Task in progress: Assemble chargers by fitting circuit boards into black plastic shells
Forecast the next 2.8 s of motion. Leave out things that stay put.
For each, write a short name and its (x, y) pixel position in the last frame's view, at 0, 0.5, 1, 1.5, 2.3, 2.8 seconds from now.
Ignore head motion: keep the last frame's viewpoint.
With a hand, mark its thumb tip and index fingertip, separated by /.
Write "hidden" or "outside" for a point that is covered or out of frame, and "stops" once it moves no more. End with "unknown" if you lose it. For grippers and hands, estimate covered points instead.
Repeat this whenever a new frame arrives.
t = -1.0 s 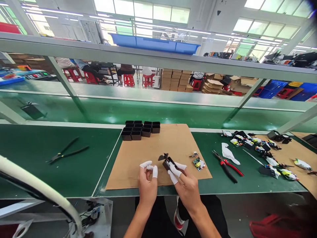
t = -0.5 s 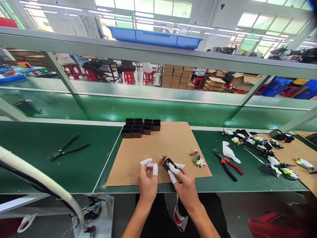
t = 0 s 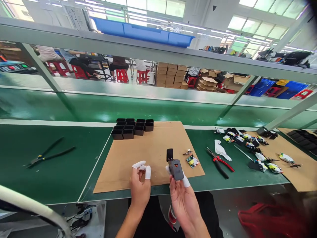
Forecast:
black plastic charger shell: (176, 170) (167, 173) (156, 173) (159, 173) (157, 171) (168, 189)
green circuit board with white padding and black plug cap: (170, 157) (173, 161) (164, 165) (167, 168) (168, 169) (194, 188)
left hand: (149, 167)/(145, 163) (154, 174)/(153, 166) (152, 174)/(150, 167) (156, 176)/(153, 166) (156, 170)/(155, 165) (162, 185)/(165, 181)
right hand: (181, 173)/(175, 174) (174, 176)/(175, 170) (162, 178)/(162, 176) (162, 180)/(166, 177) (170, 182)/(170, 164) (192, 214)/(195, 177)

